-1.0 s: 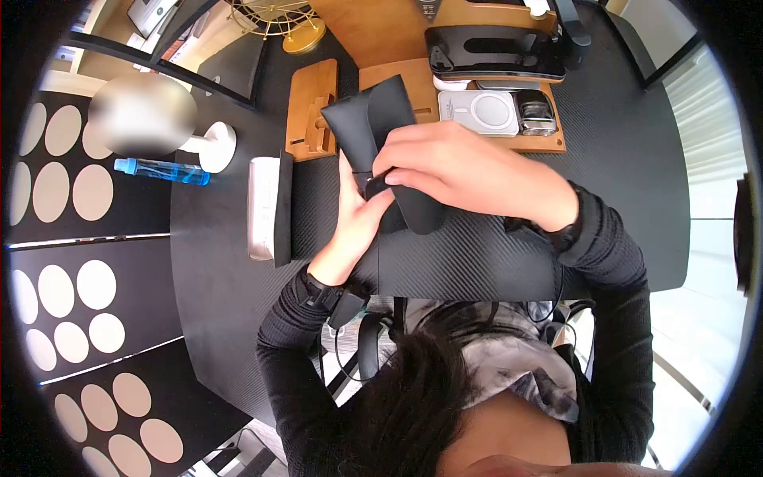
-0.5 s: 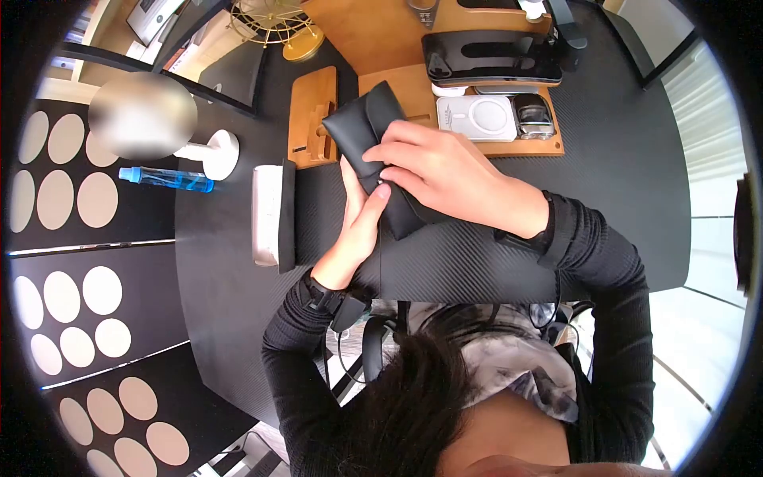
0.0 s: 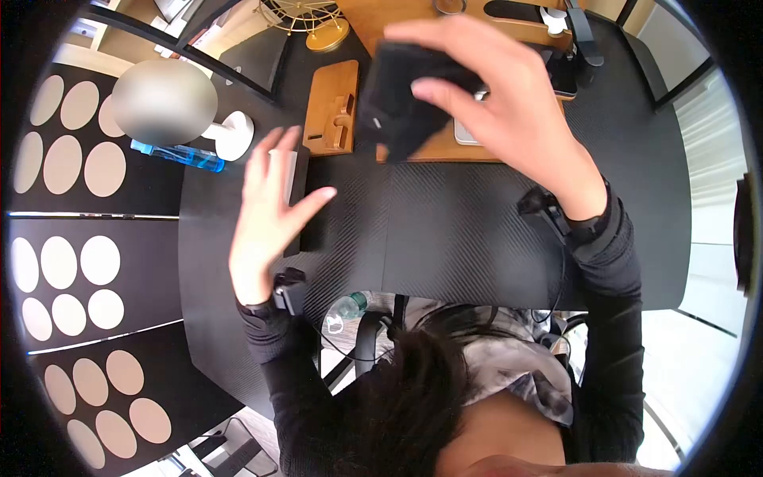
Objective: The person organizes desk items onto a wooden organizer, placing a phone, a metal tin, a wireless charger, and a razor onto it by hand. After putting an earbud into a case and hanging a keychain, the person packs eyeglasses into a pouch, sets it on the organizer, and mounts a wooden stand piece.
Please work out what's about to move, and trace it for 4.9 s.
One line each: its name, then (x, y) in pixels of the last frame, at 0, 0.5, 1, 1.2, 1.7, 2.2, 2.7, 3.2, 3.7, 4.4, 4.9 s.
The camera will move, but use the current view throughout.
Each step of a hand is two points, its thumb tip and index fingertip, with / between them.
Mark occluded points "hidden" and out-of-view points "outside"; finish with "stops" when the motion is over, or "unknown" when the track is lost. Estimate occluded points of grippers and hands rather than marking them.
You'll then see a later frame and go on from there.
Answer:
black leather glasses pouch: (411, 95) (399, 44) (371, 16) (360, 6) stops
gray hard glasses case: (292, 197) (280, 197) (387, 74) (394, 74) (413, 49) stops
small notched wooden stand piece: (342, 120) (342, 120) (342, 120) (342, 120) (342, 120) (327, 126) (332, 125) (343, 116) (344, 116) (361, 123) (361, 123)
slotted wooden base board: (330, 107) (330, 107) (330, 107) (330, 107) (330, 107) (330, 107) (330, 107) (330, 107) (330, 107) (338, 107) (357, 109)
left hand: (322, 190)/(294, 130) (284, 207)/(264, 156) (393, 110)/(375, 74) (399, 91)/(382, 56) (337, 140)/(327, 111) (313, 153)/(320, 127) (307, 144)/(324, 121) (317, 125)/(333, 106) (314, 129)/(334, 107) (300, 122)/(295, 99) (321, 121)/(312, 106)
right hand: (422, 87)/(393, 34) (414, 25)/outside (381, 78)/(363, 44) (385, 76)/(365, 46) (410, 48)/(385, 5) (408, 54)/(373, 7) (409, 54)/(373, 7) (410, 55)/(373, 15) (406, 55)/(371, 7) (411, 55)/(373, 14) (409, 58)/(373, 16)

